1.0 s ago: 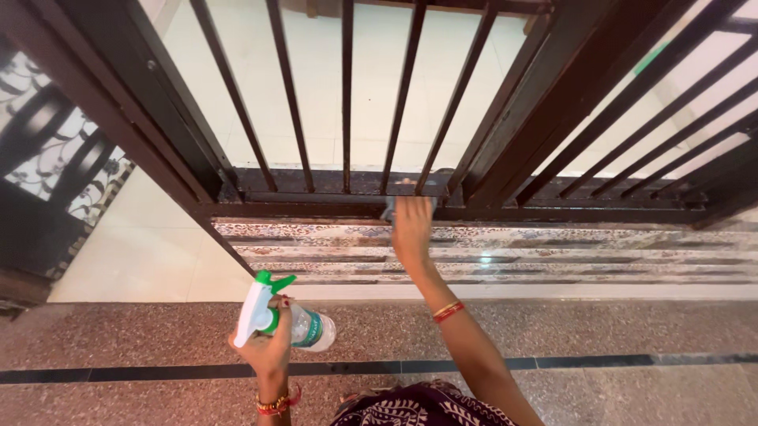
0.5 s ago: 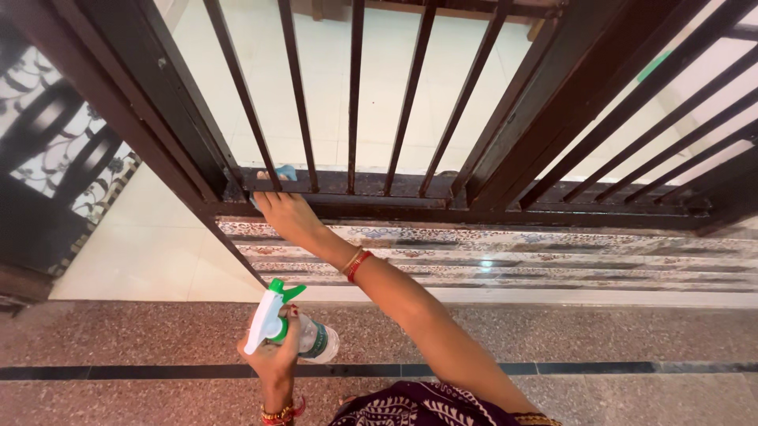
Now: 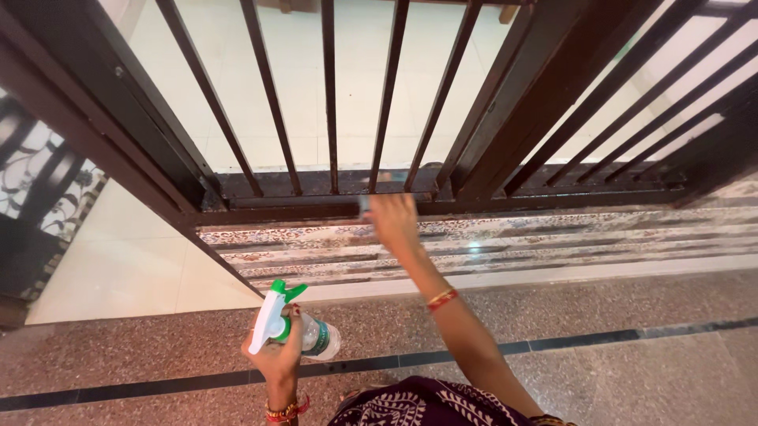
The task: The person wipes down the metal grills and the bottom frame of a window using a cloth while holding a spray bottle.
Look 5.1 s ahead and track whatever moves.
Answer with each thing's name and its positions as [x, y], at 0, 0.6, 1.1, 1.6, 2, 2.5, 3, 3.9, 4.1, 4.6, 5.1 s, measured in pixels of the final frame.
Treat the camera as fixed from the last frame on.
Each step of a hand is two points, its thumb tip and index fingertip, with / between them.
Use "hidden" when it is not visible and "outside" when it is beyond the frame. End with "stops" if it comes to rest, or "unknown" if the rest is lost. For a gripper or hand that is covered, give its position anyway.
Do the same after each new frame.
clear spray bottle with white and green trigger: [296, 329] [315, 337] [344, 347] [332, 324] [285, 299] [260, 295] [286, 291] [348, 138] [357, 121] [349, 127] [349, 142]
blue-grey cleaning cloth: [381, 199] [408, 198] [414, 187] [297, 202] [297, 207] [402, 190] [314, 197] [413, 191] [410, 192] [412, 194] [408, 212]
left hand: [296, 312]/[284, 302] [316, 323]/[304, 311] [345, 332]/[332, 320] [327, 306]/[317, 299] [287, 282]/[275, 272] [261, 278]/[250, 266] [289, 274]/[280, 265] [361, 113]/[335, 71] [372, 93]/[362, 53] [363, 98]/[352, 61] [365, 111]/[352, 78]
right hand: [363, 213]/[368, 189] [390, 213]/[397, 180] [397, 206]/[396, 181] [309, 218]/[286, 198] [306, 220]/[286, 200] [382, 206]/[384, 181] [325, 219]/[301, 193] [408, 209]/[401, 184] [408, 210]/[400, 187] [411, 217]/[400, 188] [407, 227]/[394, 207]

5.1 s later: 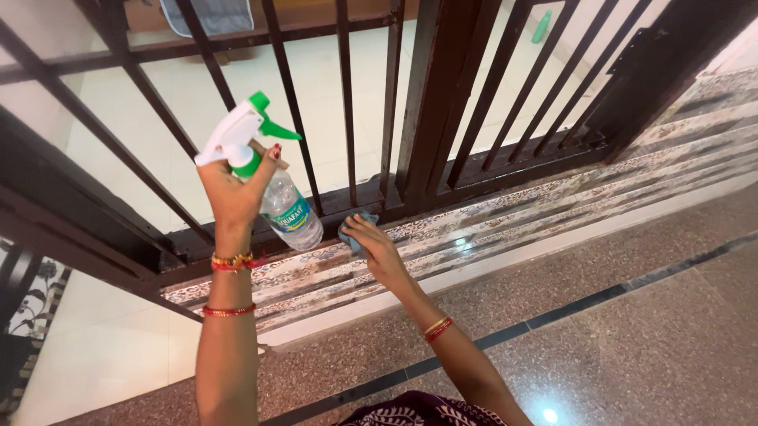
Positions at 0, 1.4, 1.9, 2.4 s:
clear spray bottle with white and green trigger: [269, 181] [293, 189] stops
blue-grey cleaning cloth: [358, 231] [390, 106] [344, 164] [371, 189]
left hand: [276, 150]/[257, 123] [306, 171]/[295, 163] [301, 173]/[289, 165] [301, 175]/[295, 168]
right hand: [361, 245]/[343, 229] [392, 116]/[390, 86] [349, 174]/[332, 154] [381, 197]/[357, 185]

